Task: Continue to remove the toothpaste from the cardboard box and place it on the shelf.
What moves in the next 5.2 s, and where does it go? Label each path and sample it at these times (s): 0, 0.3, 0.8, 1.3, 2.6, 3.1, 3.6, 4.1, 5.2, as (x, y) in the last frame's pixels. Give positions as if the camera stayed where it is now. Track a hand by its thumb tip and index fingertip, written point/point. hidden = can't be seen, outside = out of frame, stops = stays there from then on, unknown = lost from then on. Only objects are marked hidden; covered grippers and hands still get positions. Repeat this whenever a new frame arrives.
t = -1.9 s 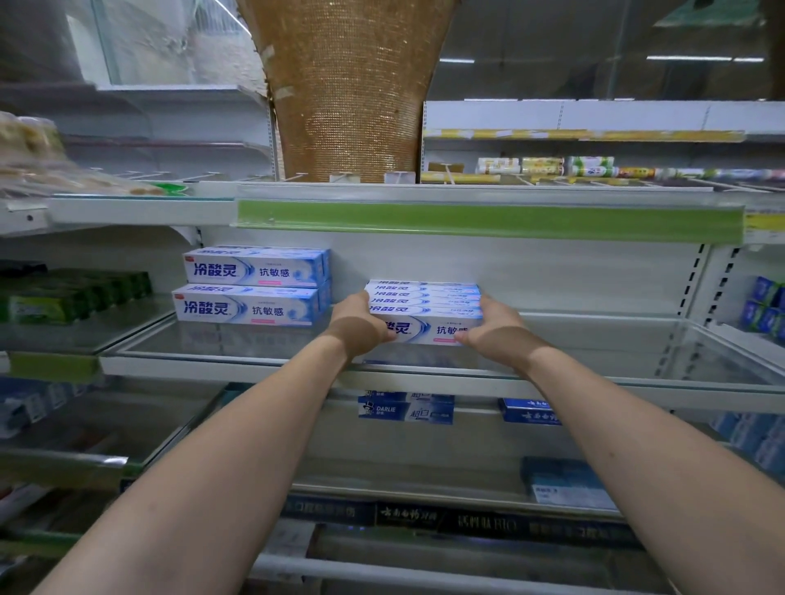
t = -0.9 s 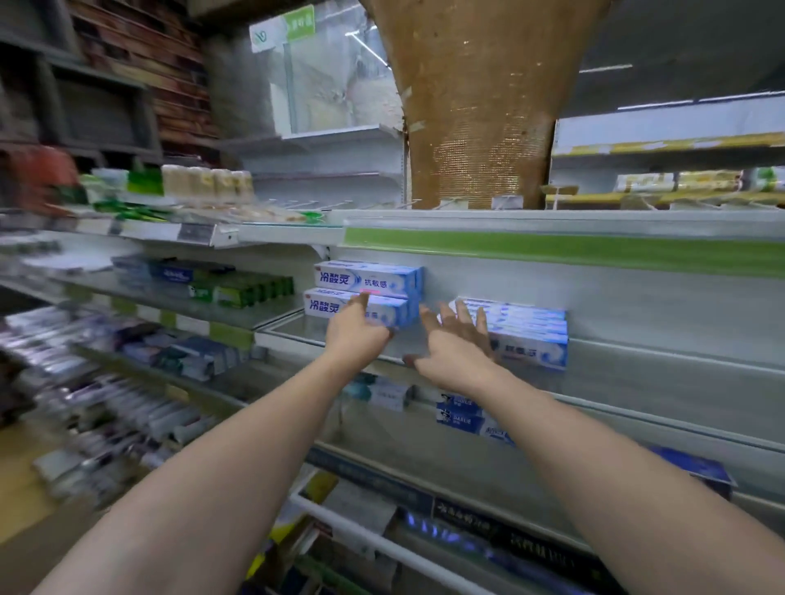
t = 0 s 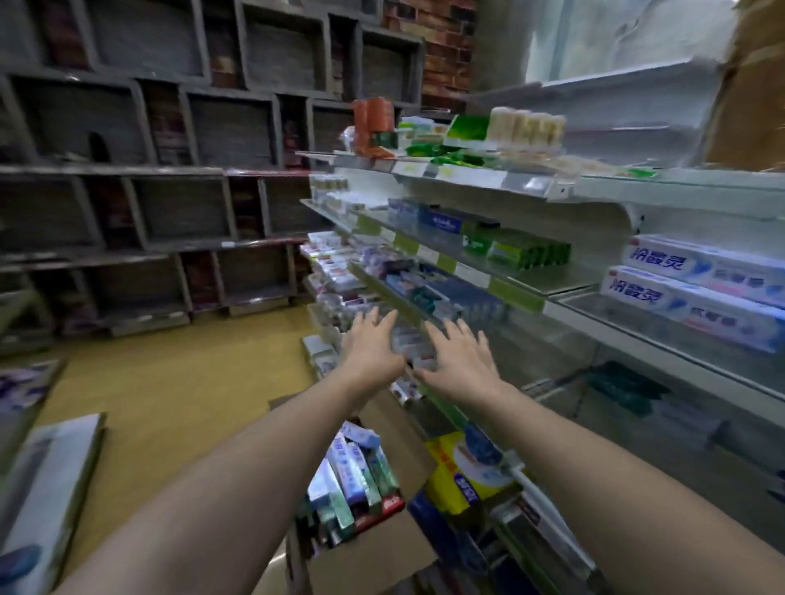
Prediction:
white and blue toothpaste box: (321, 480) (321, 480) (321, 480) (321, 480) (307, 465) (318, 454) (311, 406) (314, 338) (496, 305)
white and blue toothpaste box: (346, 467) (346, 467) (346, 467) (346, 467) (338, 459) (350, 460) (348, 408) (348, 340) (544, 331)
left hand: (405, 352)/(390, 306) (337, 381)/(324, 340) (306, 421)/(290, 394) (322, 439)/(304, 423) (319, 461)/(296, 454) (325, 456)/(308, 445) (320, 398)/(308, 391) (328, 335)/(309, 321) (500, 312)/(493, 283)
right hand: (407, 362)/(428, 317) (349, 388)/(368, 346) (332, 417)/(345, 385) (340, 445)/(345, 430) (333, 469)/(345, 462) (345, 463)/(351, 458) (346, 401)/(348, 403) (332, 335)/(335, 341) (509, 323)/(530, 320)

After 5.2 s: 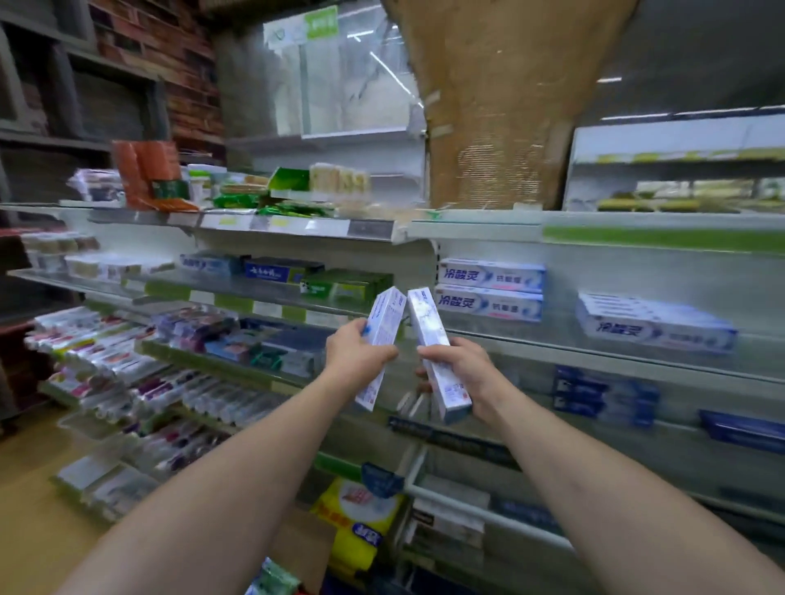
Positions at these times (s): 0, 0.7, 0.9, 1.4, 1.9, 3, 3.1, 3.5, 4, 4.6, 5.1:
white and blue toothpaste box: (381, 341) (617, 376) (661, 387) (690, 338) (638, 299) (651, 288) (655, 285) (666, 290) (671, 282) (685, 297) (675, 293)
white and blue toothpaste box: (438, 352) (761, 416) outside outside (781, 301) (751, 293) (743, 285) (710, 286) (742, 279) (742, 279) (701, 275)
left hand: (399, 347)/(376, 322) (619, 384)/(579, 352) (653, 370)/(619, 364) (664, 319)/(656, 330) (616, 287)/(595, 285) (618, 279)/(570, 263) (622, 279)/(571, 258) (634, 285)/(581, 270) (618, 283)/(588, 261) (630, 304)/(596, 282) (604, 297)/(604, 292)
right hand: (414, 354)/(423, 346) (712, 395)/(675, 399) (768, 387)/(734, 389) outside/(773, 350) (742, 315)/(742, 307) (724, 318)/(715, 277) (705, 312)/(710, 281) (670, 291)/(659, 284) (679, 309)/(671, 285) (698, 303)/(711, 285) (710, 300)/(703, 301)

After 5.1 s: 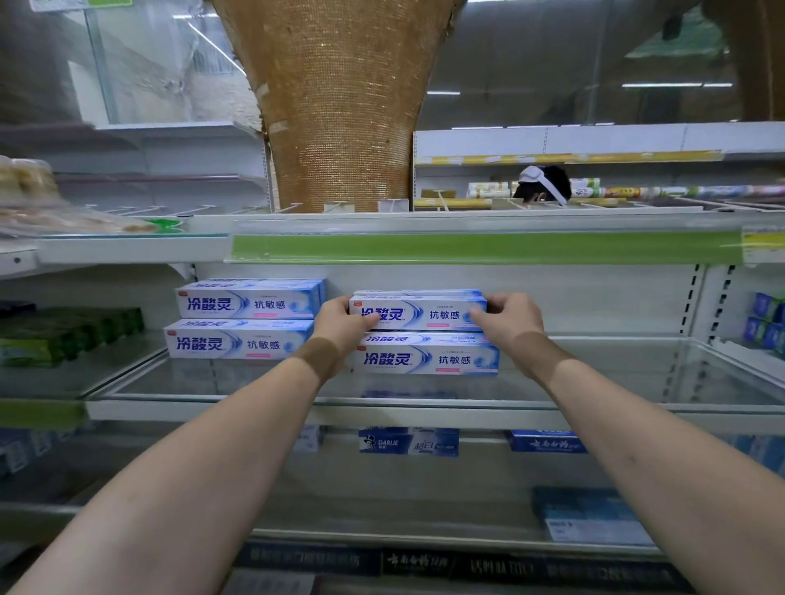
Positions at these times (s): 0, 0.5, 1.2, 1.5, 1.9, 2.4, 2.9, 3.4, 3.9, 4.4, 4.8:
left hand: (375, 317)/(375, 311) (379, 300)/(381, 300) (377, 308)/(380, 302) (377, 301)/(380, 298) (381, 288)/(362, 283) (385, 281)/(368, 266) (268, 321)/(247, 289) outside outside outside outside
right hand: (474, 310)/(471, 311) (474, 306)/(479, 294) (472, 311)/(465, 308) (463, 305)/(458, 310) (456, 292)/(450, 301) (411, 302)/(428, 269) (277, 339)/(285, 289) outside outside outside outside

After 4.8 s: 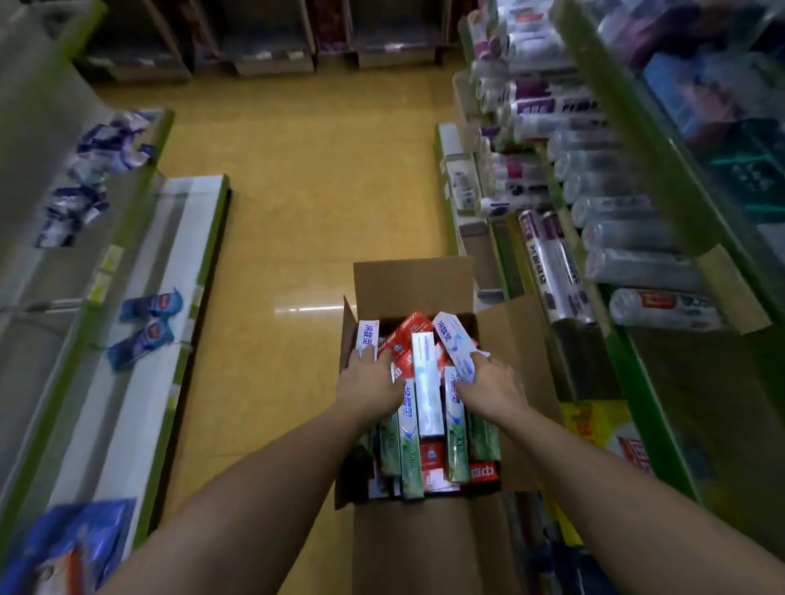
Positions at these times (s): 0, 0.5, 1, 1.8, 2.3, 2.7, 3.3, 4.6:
white and blue toothpaste box: (367, 343) (364, 349) (367, 349) (406, 293) (546, 468) hidden hidden hidden
white and blue toothpaste box: (457, 346) (458, 344) (459, 343) (454, 326) hidden hidden hidden hidden
left hand: (404, 376)/(389, 346) (391, 371)/(370, 349) (382, 367)/(368, 357) (392, 310)/(376, 300) unknown
right hand: (454, 378)/(469, 364) (452, 366)/(471, 353) (451, 364)/(471, 352) (447, 343)/(446, 346) unknown

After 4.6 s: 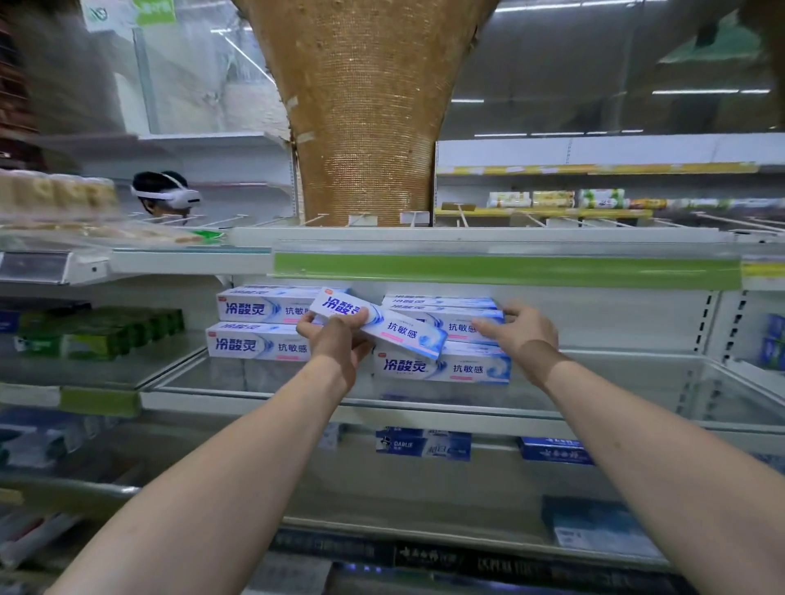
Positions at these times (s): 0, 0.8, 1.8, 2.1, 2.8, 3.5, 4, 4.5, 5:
white and blue toothpaste box: (378, 324) (429, 321) (442, 329) stops
left hand: (369, 318)/(330, 309) (424, 306)/(378, 299) (407, 328)/(401, 325) (408, 327)/(400, 321) (404, 317)/(363, 291) (135, 414)/(69, 375) outside outside outside
right hand: (469, 320)/(492, 313) (475, 331)/(495, 325) (498, 332)/(491, 337) (495, 333)/(487, 339) (454, 321)/(495, 286) (173, 415)/(196, 340) outside outside outside

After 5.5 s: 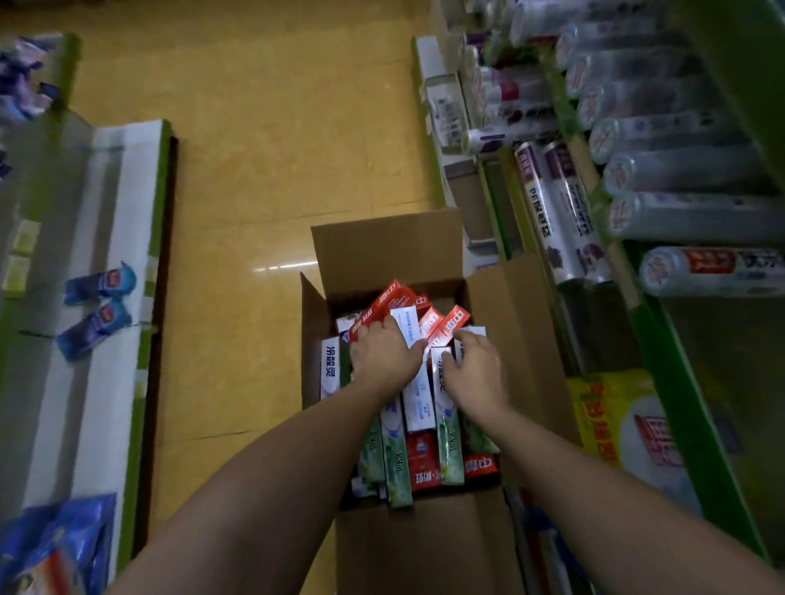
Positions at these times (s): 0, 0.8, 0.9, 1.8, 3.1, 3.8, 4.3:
white and blue toothpaste box: (413, 369) (410, 319) (402, 299) hidden hidden hidden hidden
left hand: (424, 337)/(391, 322) (399, 258)/(378, 276) (379, 236)/(362, 256) unknown
right hand: (448, 354)/(455, 336) (441, 309)/(434, 322) (432, 292)/(421, 322) unknown

